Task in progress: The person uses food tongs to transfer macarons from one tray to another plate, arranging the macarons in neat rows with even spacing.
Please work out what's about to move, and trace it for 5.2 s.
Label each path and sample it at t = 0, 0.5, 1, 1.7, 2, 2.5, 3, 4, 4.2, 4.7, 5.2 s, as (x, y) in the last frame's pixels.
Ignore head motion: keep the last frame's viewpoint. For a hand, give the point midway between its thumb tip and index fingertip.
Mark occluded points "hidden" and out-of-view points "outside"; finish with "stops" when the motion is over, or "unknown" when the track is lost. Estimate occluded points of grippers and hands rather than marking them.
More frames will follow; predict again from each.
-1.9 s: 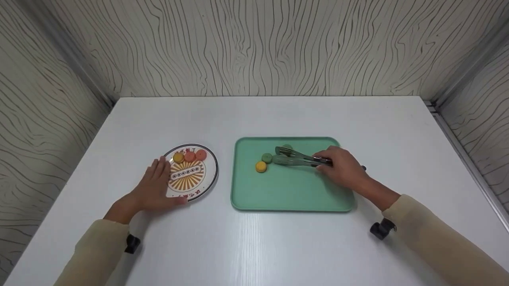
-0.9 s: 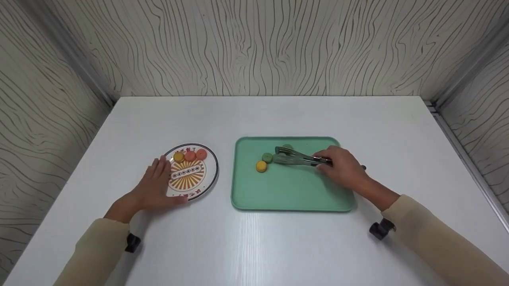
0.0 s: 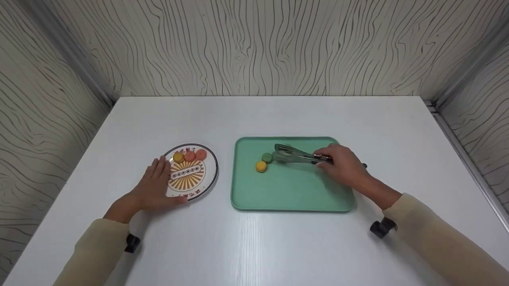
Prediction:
metal food tongs: (310, 158) (307, 156) (301, 154) (287, 155) (278, 155) (266, 156) (260, 156) (242, 157) (235, 159) (223, 161) (216, 164)
green macaron: (282, 154) (277, 152) (272, 151) (258, 153) (249, 154) (236, 155) (230, 156) (213, 157) (207, 159) (196, 162) (190, 166)
right hand: (320, 166) (316, 164) (311, 163) (297, 164) (288, 165) (277, 165) (271, 164) (254, 165) (248, 167) (237, 170) (229, 172)

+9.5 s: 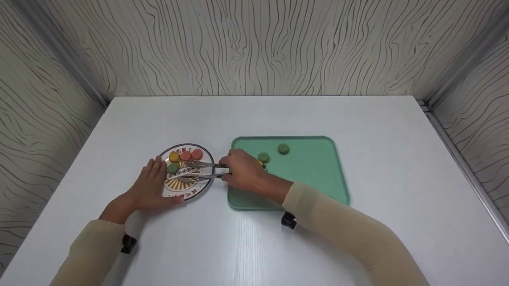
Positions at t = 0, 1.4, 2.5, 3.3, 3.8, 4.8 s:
metal food tongs: (218, 170) (231, 170) (254, 161) (270, 157) (281, 155) (297, 153)
right hand: (229, 179) (244, 179) (263, 171) (279, 167) (288, 165) (306, 162)

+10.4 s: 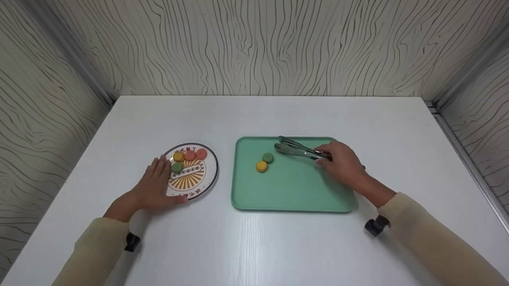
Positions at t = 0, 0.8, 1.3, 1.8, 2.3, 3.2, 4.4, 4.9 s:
metal food tongs: (312, 153) (307, 152) (301, 153) (295, 152) (283, 151) (257, 155) (228, 163) (221, 166)
green macaron: (285, 146) (280, 146) (274, 146) (268, 146) (254, 147) (229, 153) (202, 163) (195, 167)
right hand: (321, 163) (317, 163) (312, 164) (306, 163) (292, 161) (268, 165) (242, 173) (235, 175)

